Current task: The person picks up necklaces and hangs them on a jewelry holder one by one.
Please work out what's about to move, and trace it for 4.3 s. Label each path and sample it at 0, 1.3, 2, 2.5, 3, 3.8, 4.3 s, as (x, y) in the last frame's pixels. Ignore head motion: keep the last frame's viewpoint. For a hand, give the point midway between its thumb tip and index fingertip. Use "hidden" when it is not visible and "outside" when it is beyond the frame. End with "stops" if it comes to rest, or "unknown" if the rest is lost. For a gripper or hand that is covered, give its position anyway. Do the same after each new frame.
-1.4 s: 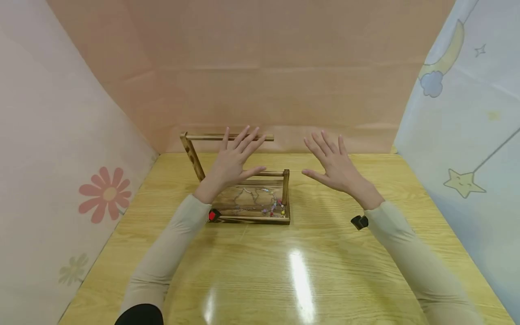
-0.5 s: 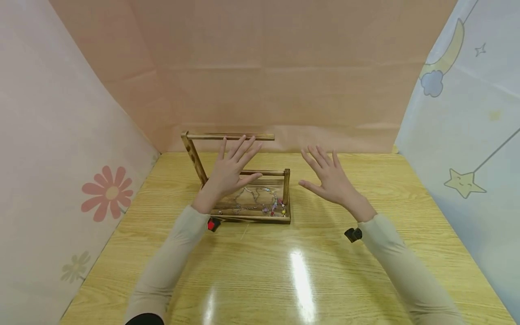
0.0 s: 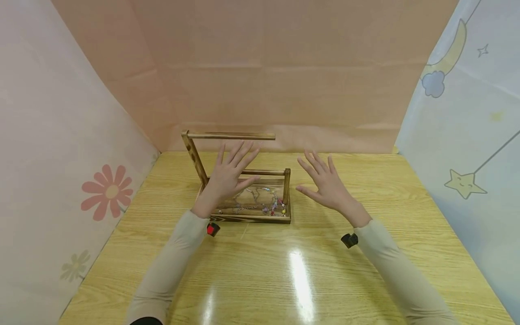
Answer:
left hand: (260, 165) (251, 173) unknown
right hand: (303, 174) (298, 187) (296, 193) (294, 197) (296, 202) stops

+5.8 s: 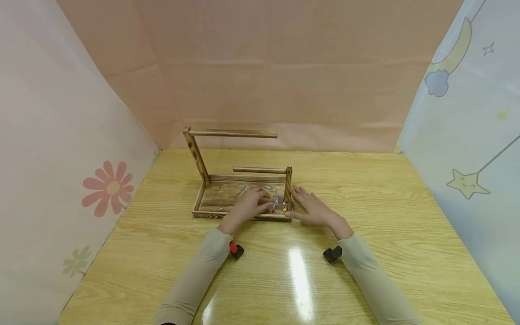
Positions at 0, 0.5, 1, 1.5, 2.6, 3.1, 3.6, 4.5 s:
left hand: (275, 204) (277, 207) stops

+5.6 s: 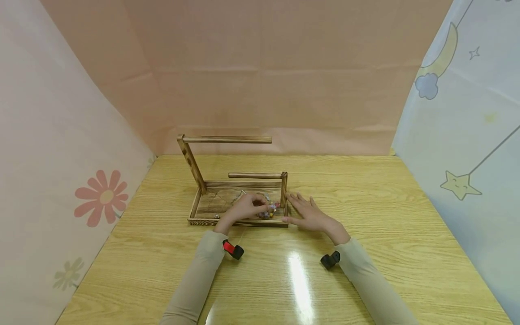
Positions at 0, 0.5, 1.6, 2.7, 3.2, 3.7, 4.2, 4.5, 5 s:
necklace with colorful beads: (270, 211) (268, 211) (267, 209) (265, 207) (263, 205) (262, 203) (258, 201) (257, 200) (251, 197)
left hand: (273, 210) (273, 207) (273, 200) (270, 197) (267, 194) (265, 192) (259, 188) (257, 187) (250, 184)

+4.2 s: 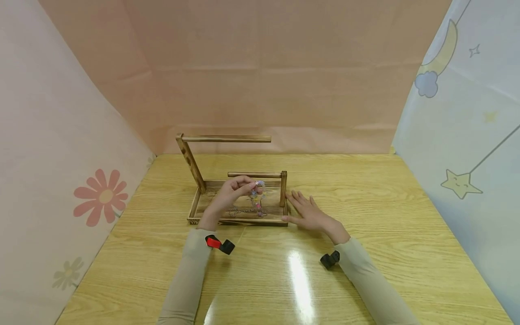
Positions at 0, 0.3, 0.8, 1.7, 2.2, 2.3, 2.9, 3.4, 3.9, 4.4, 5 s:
necklace with colorful beads: (258, 200) (256, 199) (251, 197) (243, 194) (240, 192) (241, 192) (239, 191) (236, 189) (231, 188) (225, 185) (220, 182)
left hand: (259, 187) (256, 186) (250, 183) (239, 179) (235, 177) (235, 177) (232, 176) (229, 174) (225, 173) (217, 170) (212, 167)

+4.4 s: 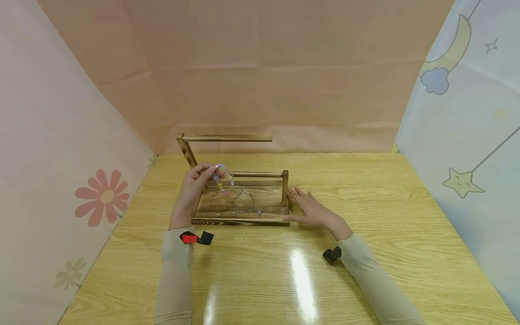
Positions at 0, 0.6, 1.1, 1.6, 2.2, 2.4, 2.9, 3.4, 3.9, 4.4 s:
necklace with colorful beads: (225, 184) (221, 181) (218, 180) (218, 177) (221, 174) (223, 173) (224, 169) (227, 166) (230, 164) (233, 164)
left hand: (218, 169) (212, 167) (208, 164) (209, 160) (217, 155) (220, 154) (219, 149) (222, 146) (225, 143) (231, 142)

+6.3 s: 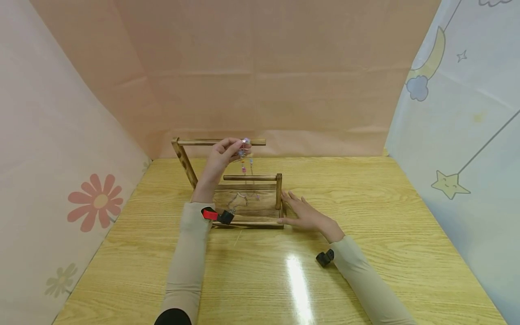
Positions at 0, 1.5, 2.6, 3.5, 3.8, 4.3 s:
necklace with colorful beads: (247, 165) (259, 167) (265, 164) (265, 160) (265, 160) (262, 157)
left hand: (246, 143) (262, 145) (269, 142) (269, 138) (269, 137) (266, 134)

